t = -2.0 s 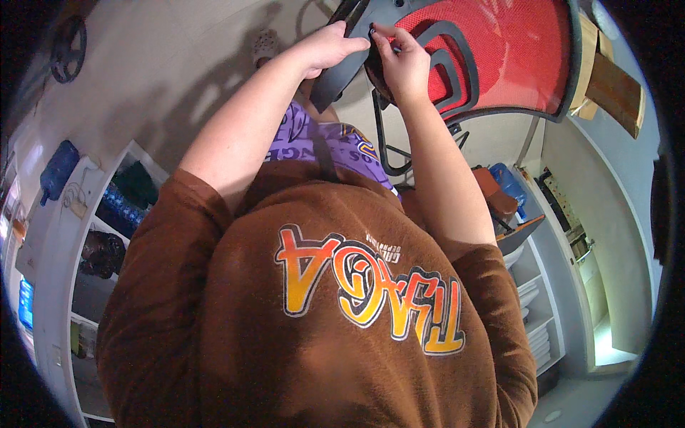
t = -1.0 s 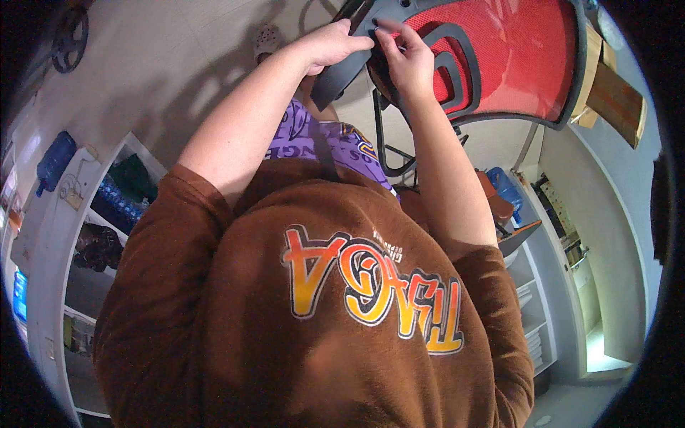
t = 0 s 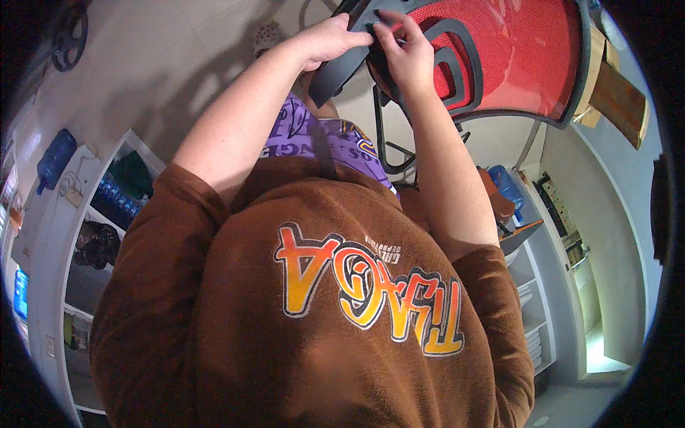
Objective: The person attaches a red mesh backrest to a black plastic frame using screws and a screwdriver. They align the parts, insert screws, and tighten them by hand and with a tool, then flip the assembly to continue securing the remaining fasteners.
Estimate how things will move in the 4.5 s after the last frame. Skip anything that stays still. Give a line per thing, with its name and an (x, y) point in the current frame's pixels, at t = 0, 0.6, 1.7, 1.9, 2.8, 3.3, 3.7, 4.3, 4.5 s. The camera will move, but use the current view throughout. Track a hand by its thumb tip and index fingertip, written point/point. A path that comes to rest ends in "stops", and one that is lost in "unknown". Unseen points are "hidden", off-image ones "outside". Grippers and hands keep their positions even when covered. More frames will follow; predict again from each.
metal socket-head screw: hidden hidden hidden (413, 43) outside (413, 1) outside hidden hidden
left hand: (375, 42)/(365, 31) (374, 53)/(361, 28) (353, 10)/(361, 29) stops
right hand: (373, 29)/(384, 27) (378, 24)/(381, 18) (388, 25)/(395, 23) (422, 32)/(414, 19) outside/(414, 2) outside outside stops

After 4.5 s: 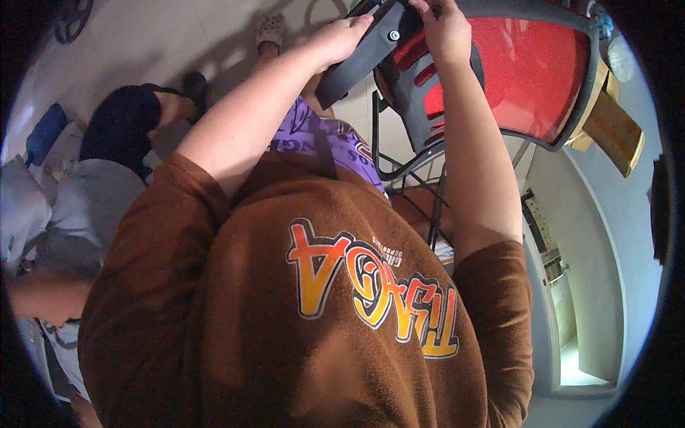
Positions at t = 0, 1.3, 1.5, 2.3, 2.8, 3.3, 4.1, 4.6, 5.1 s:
left hand: (370, 17)/(372, 28) (374, 16)/(373, 31) (375, 17)/(375, 29) (370, 18)/(370, 30) (384, 12)/(383, 7) (395, 390)/(439, 369) (339, 378)/(364, 365) (456, 77)/(458, 77) outside/(408, 7)
right hand: outside/(436, 1) (428, 9)/(438, 3) (433, 16)/(437, 9) (421, 11)/(428, 7) (418, 14)/(422, 5) (417, 16)/(421, 11) (410, 17)/(417, 13) (413, 14)/(418, 12) (461, 33)/(464, 11)

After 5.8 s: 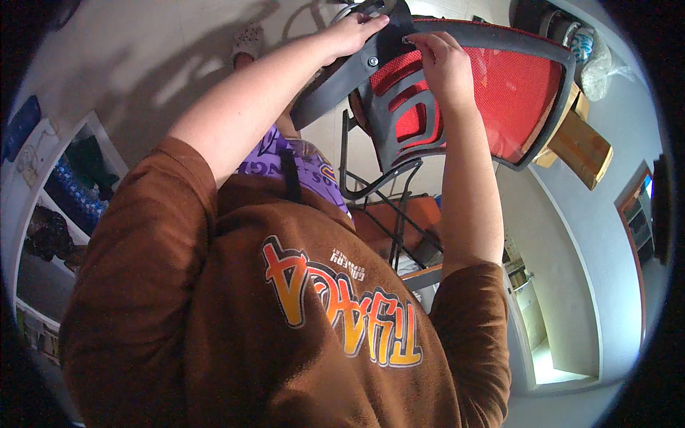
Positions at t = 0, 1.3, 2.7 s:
right hand: (419, 42)/(411, 35) (412, 50)/(420, 49) (409, 73)/(412, 68)

